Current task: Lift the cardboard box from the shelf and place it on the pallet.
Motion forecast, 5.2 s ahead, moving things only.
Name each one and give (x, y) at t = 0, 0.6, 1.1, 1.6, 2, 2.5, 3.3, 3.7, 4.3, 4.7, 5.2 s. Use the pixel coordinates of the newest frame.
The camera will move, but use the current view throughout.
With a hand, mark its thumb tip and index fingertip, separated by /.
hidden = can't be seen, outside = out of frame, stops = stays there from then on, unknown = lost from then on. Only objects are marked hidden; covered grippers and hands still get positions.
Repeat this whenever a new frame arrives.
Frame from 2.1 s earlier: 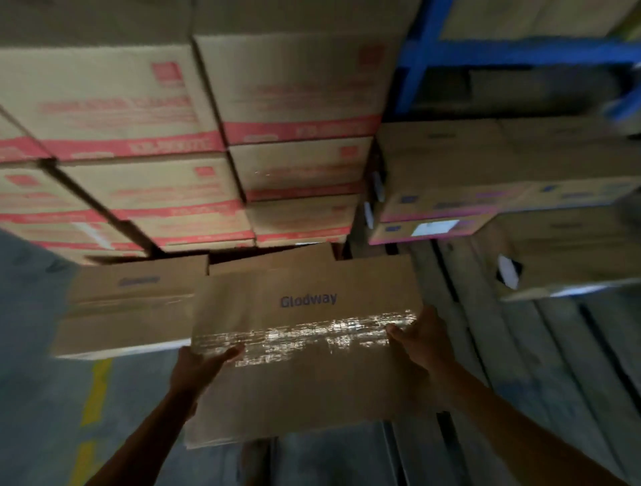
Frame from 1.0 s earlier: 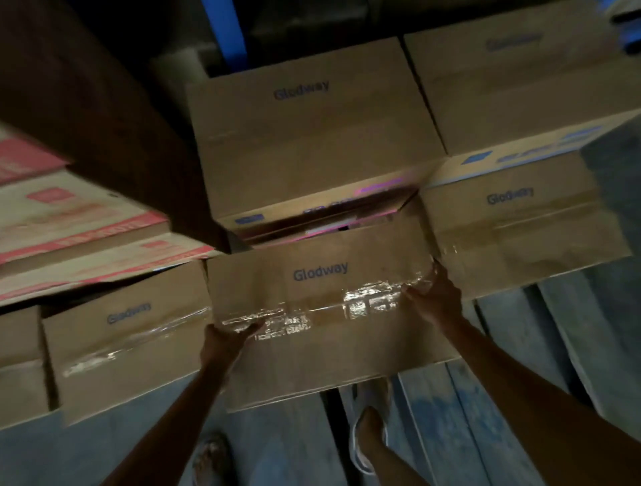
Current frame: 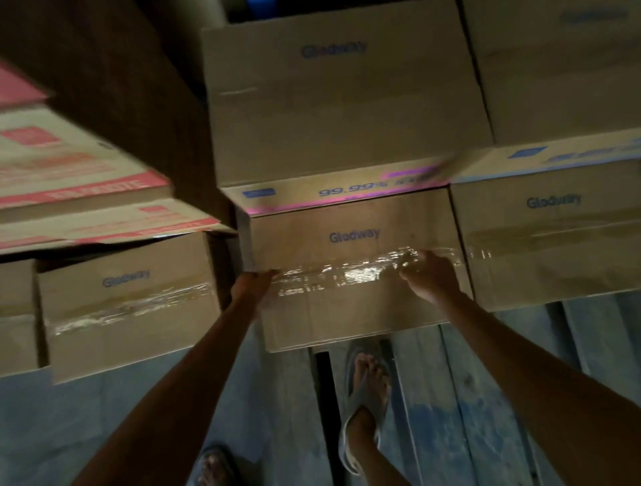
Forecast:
cardboard box with blue Glodway logo: (132, 306) (132, 306) (132, 306) (137, 304) (128, 312) outside hidden outside outside outside outside
left hand: (282, 268)/(270, 281) outside (25, 359)/(11, 361) (70, 314)/(60, 332) (59, 323)/(46, 343) outside unknown
right hand: (399, 267)/(410, 258) (93, 393)/(133, 353) (143, 314)/(180, 294) (169, 288)/(200, 281) (156, 293)/(209, 282) outside/(105, 413) unknown

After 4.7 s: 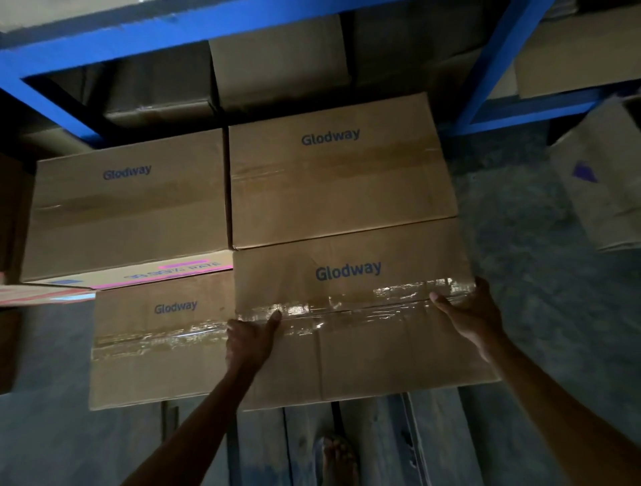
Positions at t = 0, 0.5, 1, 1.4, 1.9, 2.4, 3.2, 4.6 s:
cardboard box with blue Glodway logo: (8, 351) (8, 351) (8, 351) (8, 351) (8, 351) (8, 351) (8, 351) outside
left hand: (280, 306)/(248, 326) (273, 322)/(240, 327) outside unknown
right hand: (428, 293)/(465, 282) (413, 309)/(483, 298) outside unknown

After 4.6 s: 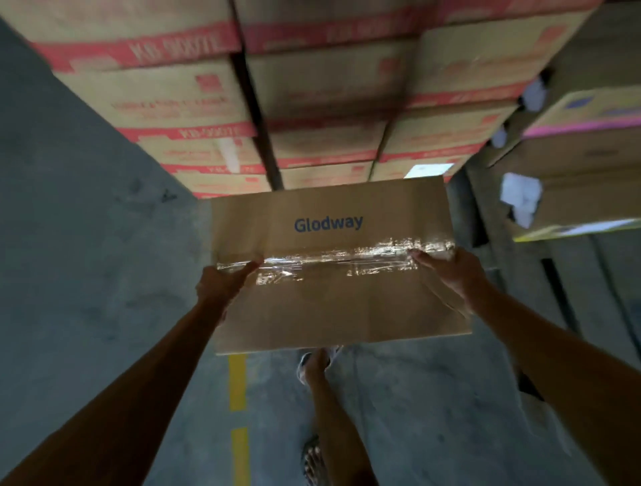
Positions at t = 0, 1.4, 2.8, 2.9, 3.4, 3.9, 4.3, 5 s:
cardboard box with blue Glodway logo: (335, 265) outside outside outside outside outside stops
left hand: (261, 257)/(228, 271) outside (638, 133)/(596, 154) (640, 131)/(593, 154) (629, 141)/(580, 156) outside outside outside
right hand: (412, 248)/(443, 256) outside outside outside outside outside outside outside

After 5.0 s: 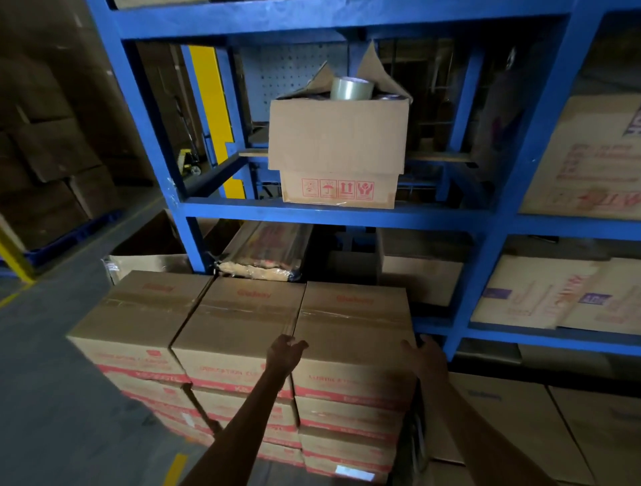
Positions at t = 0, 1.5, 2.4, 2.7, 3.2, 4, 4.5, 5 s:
cardboard box with red Glodway logo and red stripe: (354, 336) (364, 349) (384, 453) outside outside hidden outside outside
left hand: (309, 343)/(297, 341) (333, 308)/(314, 324) (321, 430)/(295, 429) outside unknown
right hand: (403, 342)/(416, 340) (400, 310)/(413, 324) outside/(484, 476) outside unknown

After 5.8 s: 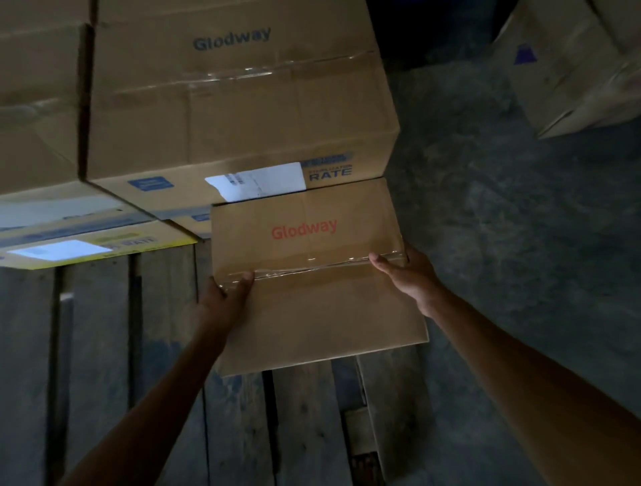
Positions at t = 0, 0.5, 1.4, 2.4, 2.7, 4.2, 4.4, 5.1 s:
cardboard box with red Glodway logo and red stripe: (316, 276) (335, 269) stops
left hand: (249, 271)/(237, 274) (32, 380)/(73, 387) unknown
right hand: (369, 255)/(381, 245) (187, 380)/(242, 322) unknown

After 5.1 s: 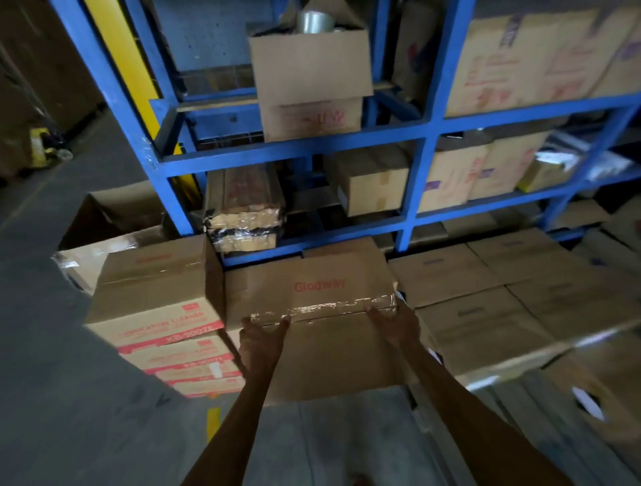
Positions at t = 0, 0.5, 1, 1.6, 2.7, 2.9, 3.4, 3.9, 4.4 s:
cardboard box with red Glodway logo and red stripe: (325, 326) (474, 428) (631, 464) (594, 426) (594, 410) (596, 410) (600, 414) outside hidden
left hand: (289, 317)/(254, 323) (437, 408)/(394, 405) (591, 463)/(552, 472) (566, 436)/(537, 436) (563, 418)/(538, 421) (565, 418)/(541, 421) (569, 424)/(546, 424) (530, 420)/(505, 418) (381, 402)/(350, 393)
right hand: (365, 305)/(380, 302) (524, 408)/(533, 407) outside (610, 415)/(608, 400) (600, 408)/(602, 398) (604, 416)/(598, 401) (602, 425)/(598, 408) (578, 434)/(561, 415) (416, 395)/(402, 360)

